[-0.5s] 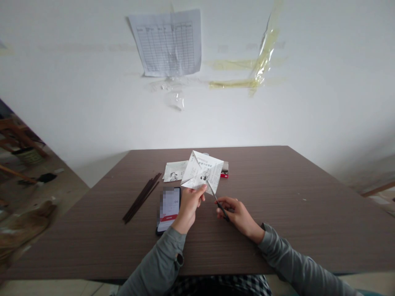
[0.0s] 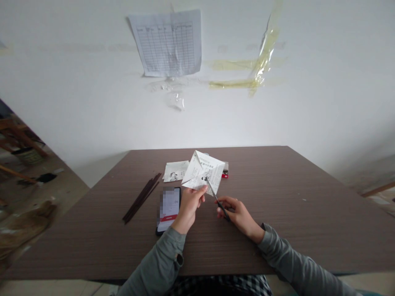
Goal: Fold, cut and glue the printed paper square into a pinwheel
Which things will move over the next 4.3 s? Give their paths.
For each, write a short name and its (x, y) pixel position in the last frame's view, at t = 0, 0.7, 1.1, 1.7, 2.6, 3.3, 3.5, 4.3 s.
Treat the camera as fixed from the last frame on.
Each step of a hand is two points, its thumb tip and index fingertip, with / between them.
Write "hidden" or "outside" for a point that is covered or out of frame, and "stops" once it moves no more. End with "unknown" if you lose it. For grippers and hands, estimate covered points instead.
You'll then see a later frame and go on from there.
printed paper square with diagonal cuts: (204, 173) (205, 174) (205, 174) (206, 175) (206, 176) (205, 180) (208, 185) (216, 183)
black-handled scissors: (217, 198) (217, 199) (217, 199) (217, 198) (218, 199) (231, 197) (239, 181) (237, 184)
right hand: (213, 210)/(213, 207) (212, 210)/(212, 207) (212, 209)/(213, 207) (212, 208)/(213, 206) (211, 207)/(214, 204) (221, 198)/(225, 192) (233, 186)/(234, 182) (227, 189)/(234, 184)

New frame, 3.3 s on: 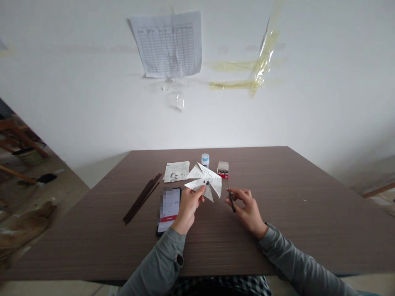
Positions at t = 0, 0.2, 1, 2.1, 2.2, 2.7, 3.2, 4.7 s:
printed paper square with diagonal cuts: (206, 181) (209, 185) (216, 183) (217, 179) (217, 179) (218, 179) (218, 182) (197, 170)
black-handled scissors: (231, 197) (240, 182) (237, 185) (231, 189) (231, 189) (232, 187) (232, 188) (219, 200)
left hand: (210, 182)/(203, 193) (215, 188)/(207, 195) (215, 189)/(206, 199) (217, 187)/(209, 195) (220, 192)/(214, 195) (217, 195)/(214, 196) (219, 195)/(215, 192) (205, 181)/(198, 185)
right hand: (221, 198)/(225, 192) (233, 186)/(234, 182) (227, 189)/(234, 185) (223, 194)/(229, 189) (223, 195)/(229, 189) (223, 192)/(229, 188) (224, 192)/(230, 187) (214, 207)/(217, 207)

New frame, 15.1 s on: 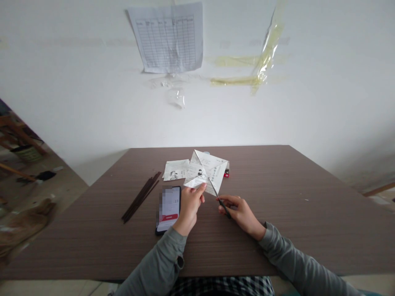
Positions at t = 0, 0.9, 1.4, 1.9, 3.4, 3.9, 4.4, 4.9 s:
printed paper square with diagonal cuts: (206, 172) (207, 173) (208, 172) (207, 173) (212, 193) (213, 195) (217, 196) (217, 196)
black-handled scissors: (218, 197) (219, 197) (219, 197) (219, 198) (227, 194) (228, 187) (215, 193) (216, 194)
left hand: (210, 181)/(204, 189) (211, 182)/(203, 191) (211, 182)/(204, 193) (210, 183)/(203, 190) (202, 196)/(199, 190) (202, 203)/(206, 200) (206, 205)/(210, 202) (206, 205)/(210, 202)
right hand: (213, 206)/(214, 206) (214, 206)/(214, 205) (213, 206)/(214, 206) (214, 208)/(215, 208) (229, 199)/(222, 193) (229, 195)/(227, 189) (220, 196)/(218, 197) (232, 196)/(224, 198)

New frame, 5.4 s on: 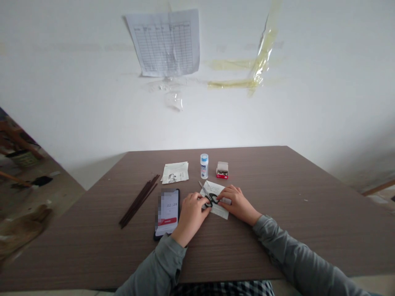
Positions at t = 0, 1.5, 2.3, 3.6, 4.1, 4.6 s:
black-handled scissors: (209, 196) (193, 180) (196, 181) stops
blue and white glue stick: (204, 166) (204, 166) (204, 166) (204, 166) (205, 166) (211, 173)
left hand: (206, 208)/(210, 206) (189, 186)/(191, 189) (206, 203)/(211, 198) (202, 180)/(206, 173) (205, 161)/(209, 156) (207, 168)/(212, 161)
right hand: (219, 203)/(216, 203) (226, 207)/(218, 196) (222, 206)/(216, 195) (227, 191)/(224, 189) (228, 191)/(226, 190) (227, 190)/(222, 183)

